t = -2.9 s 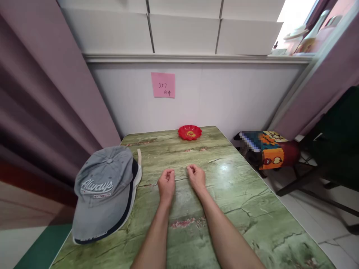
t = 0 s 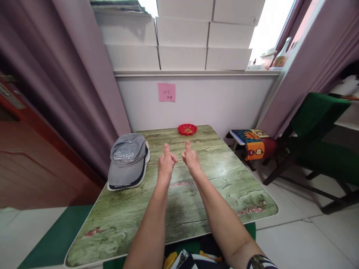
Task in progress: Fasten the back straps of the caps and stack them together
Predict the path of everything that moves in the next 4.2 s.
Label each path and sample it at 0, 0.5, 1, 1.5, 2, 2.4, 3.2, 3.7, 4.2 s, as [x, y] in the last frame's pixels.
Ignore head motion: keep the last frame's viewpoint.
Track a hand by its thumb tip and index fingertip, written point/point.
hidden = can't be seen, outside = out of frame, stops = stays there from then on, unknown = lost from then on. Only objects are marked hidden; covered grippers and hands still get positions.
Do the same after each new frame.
gray baseball cap with white lettering: [127, 158] [127, 158] [127, 158] [127, 158] [127, 158] [128, 159] [175, 122] [176, 162] [175, 164]

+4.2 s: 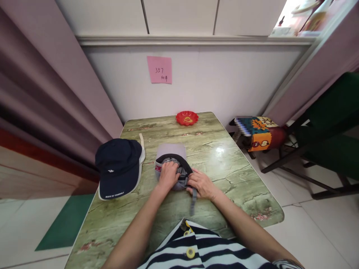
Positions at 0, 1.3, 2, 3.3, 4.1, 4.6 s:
left hand: [179, 174]/[179, 170] [179, 166]/[178, 163] [178, 161]/[176, 157] [180, 160]/[179, 156] [182, 161]/[182, 158] [181, 161]/[178, 156]
right hand: [188, 188]/[188, 186] [187, 155]/[187, 157] [184, 157]/[182, 156] [183, 158]/[183, 157] [183, 159]/[185, 157] [185, 156]/[186, 159]

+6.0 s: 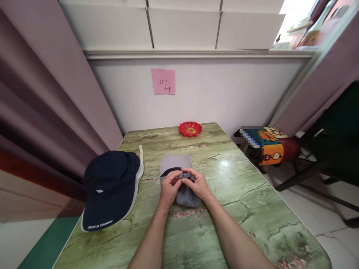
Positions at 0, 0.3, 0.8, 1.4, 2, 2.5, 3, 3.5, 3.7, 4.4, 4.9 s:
gray baseball cap with white lettering: [181, 179] [179, 179] [179, 179] [179, 179] [179, 178] [179, 178] [177, 178] [172, 176] [176, 174] stops
left hand: [183, 179]/[183, 174] [179, 177]/[182, 174] [180, 176]/[181, 176] [180, 176]/[180, 176] [177, 174]/[176, 176] [184, 176]/[181, 172] [173, 173]/[172, 174] [170, 171]/[168, 173] [176, 173]/[175, 174] [183, 178]/[180, 172] [186, 181]/[184, 175]
right hand: [183, 179]/[182, 170] [182, 178]/[180, 173] [181, 180]/[179, 172] [182, 180]/[179, 174] [184, 178]/[182, 173] [184, 178]/[181, 173] [192, 171]/[188, 167] [185, 180]/[184, 177] [192, 175]/[189, 164] [183, 176]/[182, 174] [186, 172]/[185, 173]

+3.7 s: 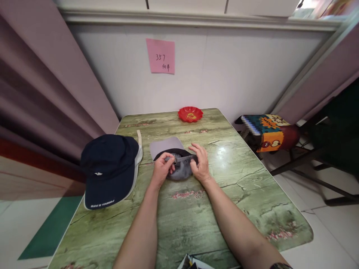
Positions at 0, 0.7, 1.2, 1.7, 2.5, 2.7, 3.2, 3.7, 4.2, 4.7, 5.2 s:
left hand: [175, 158]/[173, 159] [182, 163]/[179, 157] [185, 165]/[182, 160] stops
right hand: [191, 160]/[188, 150] [182, 161]/[180, 159] [185, 157]/[184, 158] [186, 158]/[188, 163] [187, 162]/[188, 165] stops

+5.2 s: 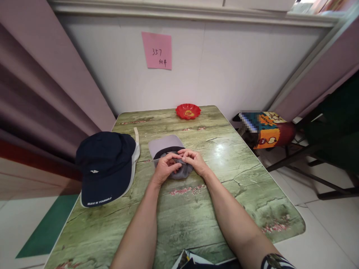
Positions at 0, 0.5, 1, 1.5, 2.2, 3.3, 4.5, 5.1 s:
left hand: [183, 165]/[181, 159] [181, 162]/[179, 157] [176, 158]/[174, 154] [176, 157]/[174, 157] [173, 156]/[170, 157] [181, 160]/[179, 154] stops
right hand: [182, 159]/[185, 162] [183, 155]/[181, 153] [177, 161]/[176, 153] [177, 159]/[176, 154] [178, 158]/[177, 154] [182, 155]/[181, 158] stops

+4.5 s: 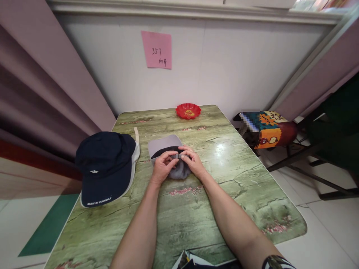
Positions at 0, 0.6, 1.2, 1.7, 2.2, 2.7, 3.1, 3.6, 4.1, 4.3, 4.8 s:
left hand: [179, 161]/[178, 154] [179, 161]/[178, 155] [180, 161]/[179, 156] [180, 161]/[178, 155] [177, 160]/[175, 149] [177, 159]/[174, 149] [176, 155]/[173, 158] [175, 157]/[172, 160] [173, 156]/[171, 153] [175, 157]/[177, 153] [171, 160]/[175, 154]
right hand: [181, 156]/[180, 158] [180, 157]/[179, 159] [180, 157]/[179, 159] [180, 158]/[179, 158] [177, 160]/[176, 151] [177, 160]/[176, 154] [177, 159]/[177, 153] [178, 158]/[176, 153] [177, 160]/[176, 153] [176, 161]/[175, 153] [184, 155]/[185, 158]

